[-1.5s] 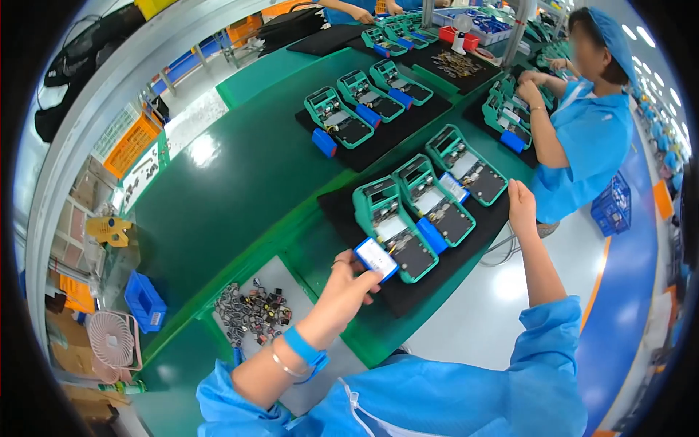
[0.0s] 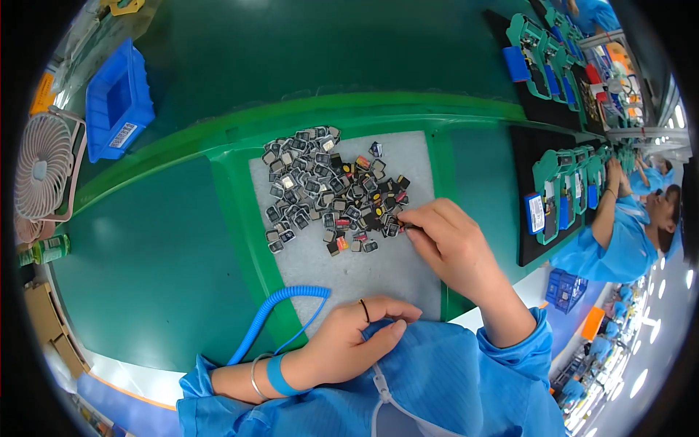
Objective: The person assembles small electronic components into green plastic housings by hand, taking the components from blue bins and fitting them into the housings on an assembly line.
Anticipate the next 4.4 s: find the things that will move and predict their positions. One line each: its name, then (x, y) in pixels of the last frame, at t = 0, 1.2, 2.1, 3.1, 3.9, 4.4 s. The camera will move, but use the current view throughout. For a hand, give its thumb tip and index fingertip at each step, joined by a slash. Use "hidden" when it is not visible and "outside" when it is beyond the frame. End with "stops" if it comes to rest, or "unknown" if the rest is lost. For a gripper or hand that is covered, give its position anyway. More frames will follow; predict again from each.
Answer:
left hand: (402, 329)/(416, 314) (359, 277)/(396, 262) (351, 272)/(391, 253) (406, 318)/(417, 351) (362, 285)/(405, 286) (371, 283)/(416, 304)
right hand: (413, 234)/(408, 220) (401, 278)/(398, 265) (398, 282)/(394, 277) (348, 253)/(352, 232) (368, 260)/(367, 248) (365, 231)/(357, 220)

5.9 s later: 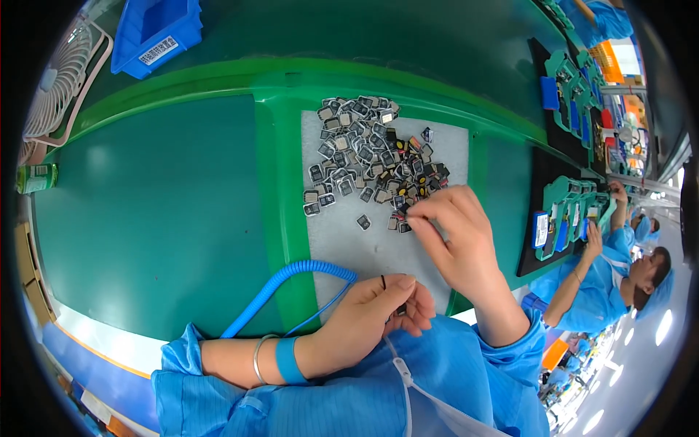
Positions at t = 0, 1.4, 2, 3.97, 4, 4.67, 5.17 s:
handful of small memory cards: (400, 310) (401, 311) (384, 294) (386, 289) (385, 292) stops
left hand: (405, 276)/(431, 301) (408, 282)/(433, 304) (381, 254)/(423, 267) (379, 241)/(424, 232) (382, 247)/(425, 238) (385, 254)/(422, 241) (384, 251)/(425, 250)
right hand: (414, 227)/(418, 214) (398, 220)/(398, 210) (435, 194)/(439, 170) (450, 241)/(450, 230) (450, 238)/(449, 227) (439, 229)/(437, 217) (426, 199)/(429, 181)

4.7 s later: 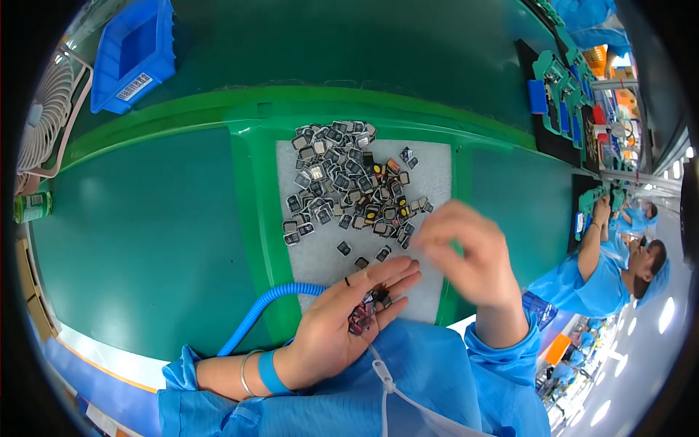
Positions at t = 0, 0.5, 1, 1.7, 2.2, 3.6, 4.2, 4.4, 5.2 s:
handful of small memory cards: (368, 309) (368, 314) (387, 309) (367, 312) (370, 310) (373, 315) (375, 320) (375, 319) (365, 299)
left hand: (366, 276)/(405, 261) (365, 274)/(409, 268) (412, 312)/(423, 274) (368, 273)/(408, 262) (371, 274)/(410, 263) (368, 276)/(415, 283) (376, 281)/(419, 294) (376, 281)/(418, 292) (363, 270)/(398, 249)
right hand: (420, 250)/(418, 238) (408, 217)/(411, 200) (426, 213)/(431, 206) (427, 230)/(426, 226) (426, 204)/(426, 197) (374, 229)/(356, 171) (416, 187)/(414, 173) (399, 193)/(393, 174) (409, 167)/(418, 157)

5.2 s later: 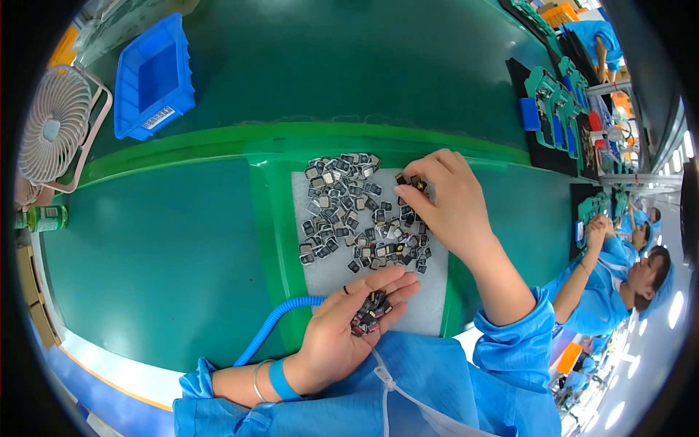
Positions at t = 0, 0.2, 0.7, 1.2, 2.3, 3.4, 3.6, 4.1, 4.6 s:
left hand: (368, 286)/(399, 266) (371, 286)/(404, 270) (361, 277)/(402, 267) (367, 282)/(408, 273) (354, 277)/(387, 254) (367, 290)/(379, 295) (363, 290)/(384, 297) (349, 271)/(393, 268) (363, 278)/(406, 273)
right hand: (407, 189)/(416, 180) (407, 184)/(416, 178) (392, 221)/(385, 212) (398, 220)/(393, 208) (410, 279)/(386, 265) (431, 209)/(430, 198) (430, 194)/(427, 184) (424, 253)/(420, 241) (424, 210)/(419, 195)

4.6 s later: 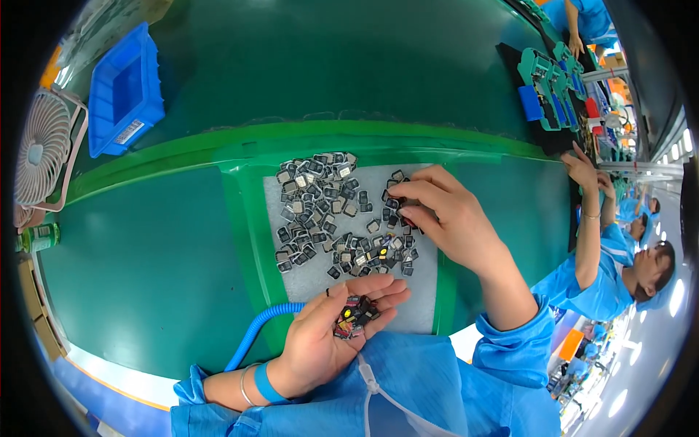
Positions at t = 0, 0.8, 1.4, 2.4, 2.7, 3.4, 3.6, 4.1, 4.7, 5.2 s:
black mat carrying three green housings: hidden (370, 50) (370, 50) (370, 50) (370, 50) (370, 50) (370, 50) (370, 50) (370, 50) (352, 33)
handful of small memory cards: (356, 317) (360, 321) (350, 342) (323, 318) (336, 315) (344, 323) (346, 324) (333, 316) (190, 187) (125, 90)
left hand: (342, 282)/(389, 275) (349, 288)/(391, 270) (329, 307)/(376, 309) (306, 284)/(334, 308) (318, 281)/(351, 303) (327, 284)/(363, 309) (330, 285)/(366, 309) (307, 273)/(349, 278) (136, 43)/(123, 70) outside
right hand: (408, 207)/(401, 192) (408, 229)/(400, 217) (354, 277)/(351, 264) (403, 220)/(405, 207) (410, 213)/(412, 206) (412, 218)/(410, 214) (420, 212)/(419, 207) (373, 314)/(361, 304) (457, 175)/(457, 157) (436, 101)/(448, 85)

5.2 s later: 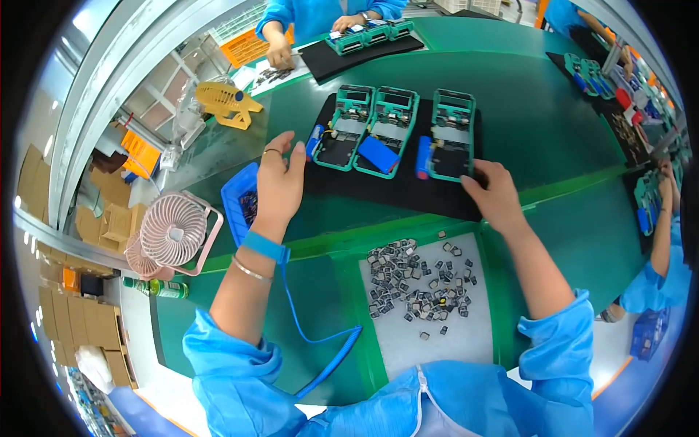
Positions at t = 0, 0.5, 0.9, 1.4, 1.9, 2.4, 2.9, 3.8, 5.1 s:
black mat carrying three green housings: (393, 151) (397, 150) (407, 190) (412, 193) stops
green housing with blue battery: (344, 128) (341, 126) (352, 181) (357, 183) (357, 183) (357, 183) (359, 193) (357, 193) (340, 186)
small SIM card in adapter: hidden hidden hidden hidden (466, 276) (481, 282) (449, 247) (378, 177) hidden
left hand: (298, 146)/(291, 138) (308, 136)/(298, 140) (302, 215)/(306, 208) (301, 235)/(304, 228) (294, 228)/(289, 229) (299, 220)/(286, 183) (367, 250)/(348, 203) (385, 247)/(358, 205) (408, 235)/(403, 189)
right hand: (468, 180)/(476, 162) (459, 165)/(468, 147) (491, 180)/(490, 166) (492, 266)/(490, 257) (478, 281)/(474, 273) (485, 284)/(487, 282) (493, 294)/(491, 291) (385, 185)/(385, 181) (466, 275)/(472, 270)

